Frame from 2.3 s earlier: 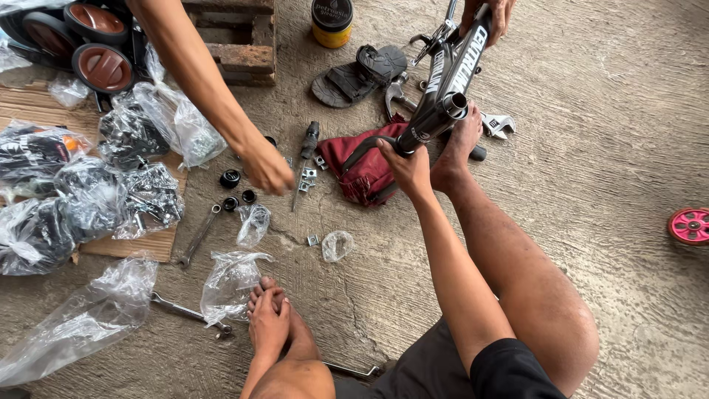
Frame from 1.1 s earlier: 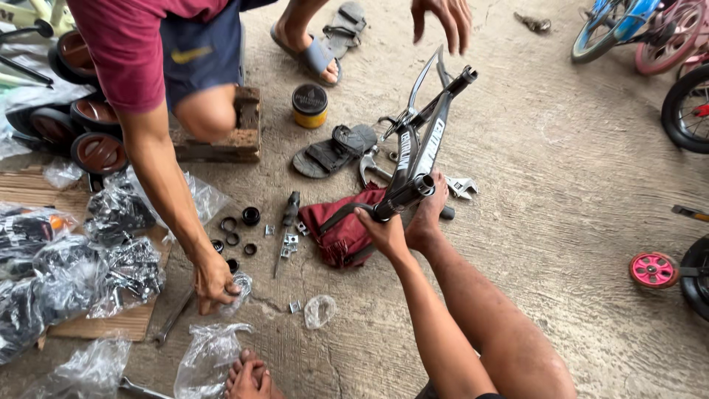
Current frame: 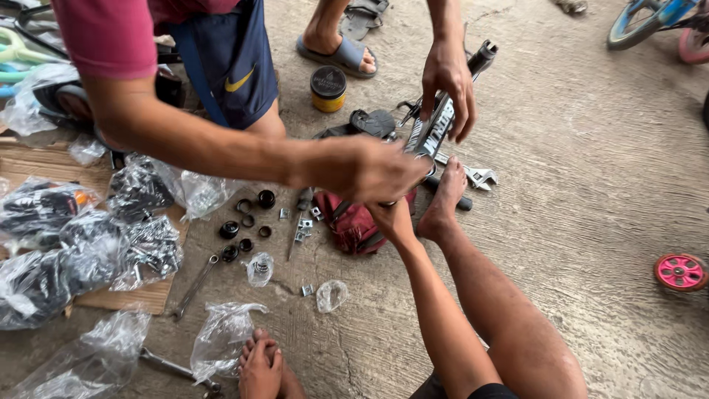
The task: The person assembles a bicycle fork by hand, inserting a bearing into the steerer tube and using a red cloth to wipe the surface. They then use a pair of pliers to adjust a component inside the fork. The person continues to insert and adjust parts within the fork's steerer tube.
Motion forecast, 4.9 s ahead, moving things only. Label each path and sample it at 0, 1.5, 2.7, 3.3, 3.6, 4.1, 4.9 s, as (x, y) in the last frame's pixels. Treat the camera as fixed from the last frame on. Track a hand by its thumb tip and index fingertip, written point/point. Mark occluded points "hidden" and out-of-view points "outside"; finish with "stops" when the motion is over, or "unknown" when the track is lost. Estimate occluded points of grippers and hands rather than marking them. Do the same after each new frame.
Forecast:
black bicycle frame: (438, 124) (419, 129) (451, 169) (424, 140) (427, 125) (426, 113) (428, 106)
black bicycle fork: (352, 206) (356, 197) (368, 239) (358, 223) (354, 215) (345, 199) (350, 191)
yellow grease tub with black lid: (328, 89) (328, 89) (328, 89) (311, 142) (313, 203) (294, 264) (201, 354)
left hand: (280, 348)/(266, 334) (279, 352)/(268, 336) (352, 107)/(322, 66) (320, 149)/(288, 124) (327, 208)/(298, 177) (308, 280)/(274, 245) (224, 351)/(167, 343)
right hand: (365, 195)/(369, 188) (356, 195)/(363, 198) (477, 175)/(471, 184) (366, 215)/(371, 206) (357, 205)/(363, 192) (349, 193)/(360, 203) (349, 183)/(359, 193)

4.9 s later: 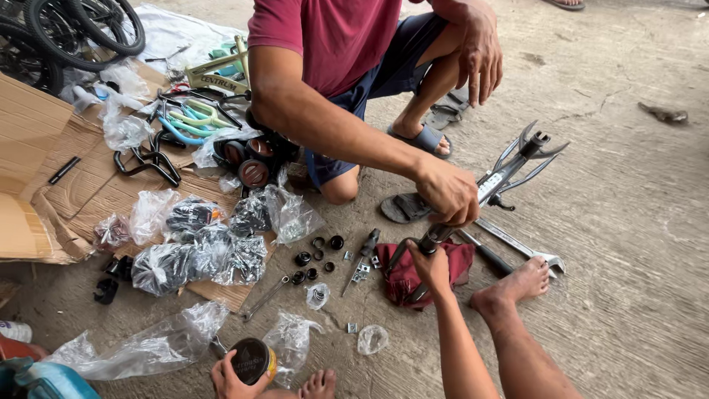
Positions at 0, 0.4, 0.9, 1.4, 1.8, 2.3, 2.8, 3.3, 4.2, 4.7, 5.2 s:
yellow grease tub with black lid: (253, 361) (239, 369) (228, 376) (228, 377) (228, 377) (227, 376) (226, 376) (227, 376) (226, 375) (227, 373) (230, 367)
left hand: (270, 366)/(232, 339) (259, 366)/(215, 348) (248, 380)/(200, 356) (244, 392)/(198, 363) (241, 391)/(195, 364) (238, 390)/(193, 365) (235, 390)/(191, 366) (234, 397)/(189, 377) outside/(188, 386) (234, 391)/(189, 377) (251, 358)/(215, 335)

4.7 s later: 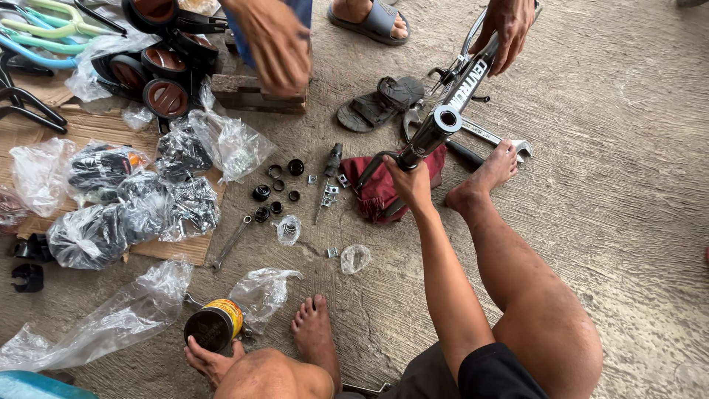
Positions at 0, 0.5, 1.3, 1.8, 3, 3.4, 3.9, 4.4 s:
black bicycle frame: (468, 84) (466, 87) (459, 87) (466, 111) (550, 250) (547, 276) (523, 267) (527, 264)
black bicycle fork: (381, 162) (380, 162) (378, 164) (383, 166) (395, 250) (412, 251) (412, 236) (411, 232)
left hand: (226, 335)/(172, 338) (233, 303)/(186, 293) (425, 158)/(409, 137) (432, 164)/(413, 159) (462, 242)/(446, 226) (473, 262)/(459, 247) (435, 267)/(414, 233) (460, 257)/(431, 218)
right hand: (383, 153)/(394, 171) (381, 153)/(391, 171) (380, 159)/(396, 131) (474, 91)/(466, 76) (584, 283)/(605, 271) (573, 317)/(597, 307) (540, 316)/(575, 298) (531, 316)/(571, 292)

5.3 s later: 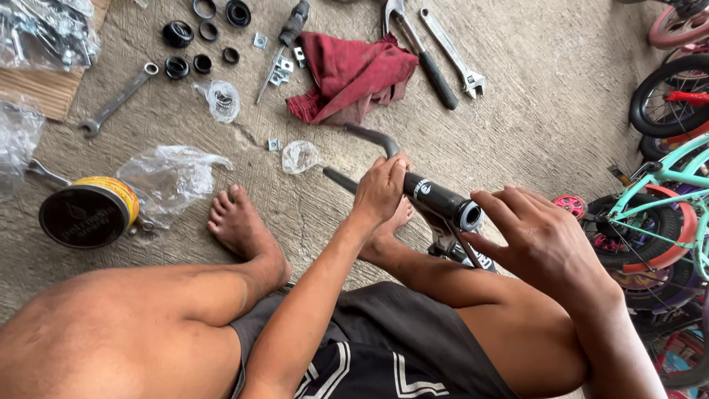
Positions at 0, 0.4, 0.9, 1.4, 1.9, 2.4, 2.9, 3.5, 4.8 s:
black bicycle frame: (449, 216) (461, 215) (455, 204) (447, 201) (414, 198) (402, 188) (416, 201) (422, 206) (426, 204)
black bicycle fork: (377, 146) (372, 163) (355, 168) (355, 165) (351, 167) (347, 165) (351, 166) (353, 169) (357, 169)
left hand: (400, 161)/(407, 171) (403, 172)/(405, 171) (383, 167)/(389, 174) (391, 178)/(388, 171) (376, 164)/(387, 180) (374, 153)/(387, 169) (377, 161)/(386, 178) (376, 172)/(389, 189) (384, 174)/(396, 190)
right hand: (467, 238)/(476, 193) (484, 237)/(491, 189) (464, 217)/(467, 175) (473, 217)/(475, 174) (423, 205)/(430, 181) (411, 193)/(420, 175) (424, 198)/(433, 184) (430, 222)/(459, 198) (442, 210)/(466, 198)

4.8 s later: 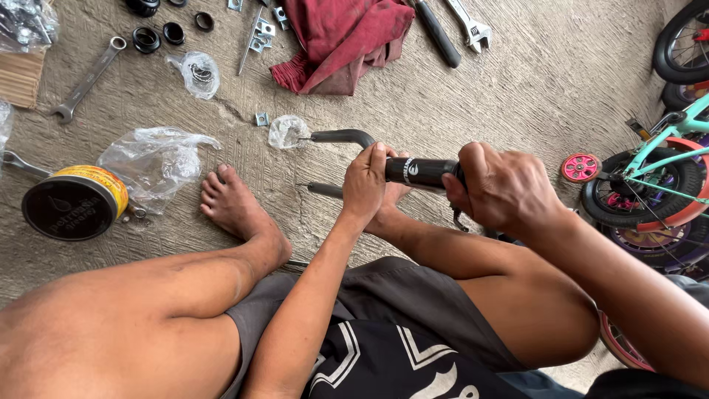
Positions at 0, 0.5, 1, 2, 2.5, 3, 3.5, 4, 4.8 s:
left hand: (381, 144)/(395, 160) (380, 144)/(394, 159) (380, 144)/(394, 158) (378, 142)/(393, 156) (377, 143)/(392, 158) (377, 141)/(391, 155) (376, 140)/(391, 156) (374, 144)/(389, 160) (365, 140)/(381, 160)
right hand: (443, 180)/(468, 165) (442, 179)/(468, 163) (448, 167)/(470, 148) (441, 169)/(460, 159) (436, 189)/(458, 165) (441, 187)/(462, 162) (446, 197)/(473, 148) (435, 179)/(483, 169) (431, 191)/(483, 166)

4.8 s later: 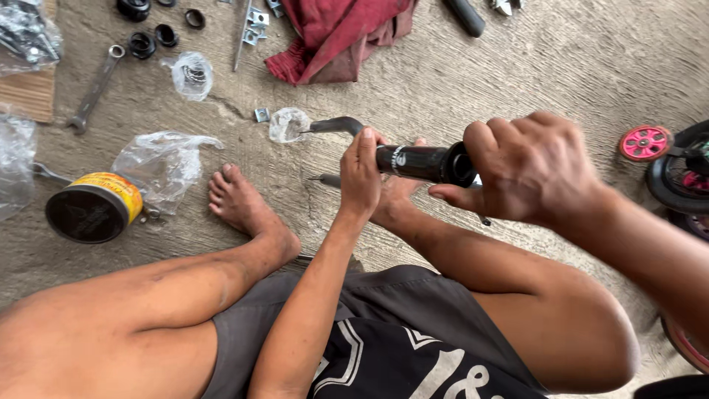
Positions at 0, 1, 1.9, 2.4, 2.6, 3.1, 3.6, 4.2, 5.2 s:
black bicycle frame: (421, 163) (421, 173) (421, 171) (423, 169) (422, 170) (422, 177) (475, 199) (446, 184) (448, 184)
black bicycle fork: (346, 127) (347, 130) (349, 129) (350, 128) (349, 129) (348, 132) (375, 134) (359, 144) (361, 139)
black threaded headset ring: (461, 164) (458, 180) (460, 179) (466, 174) (465, 176) (459, 190) (532, 216) (490, 192) hidden
left hand: (366, 131)/(387, 152) (368, 135)/(384, 156) (369, 135)/(387, 157) (370, 134)/(389, 155) (371, 133)/(387, 154) (371, 139)/(388, 161) (410, 144)/(426, 168) (389, 141)/(399, 171) (389, 142)/(403, 166)
right hand: (428, 192)/(490, 161) (430, 201)/(490, 174) (440, 206)/(489, 168) (439, 192)/(493, 172) (434, 184)/(488, 171) (434, 214)/(477, 160) (496, 221)/(559, 215) (467, 208)/(511, 163) (483, 177)/(498, 177)

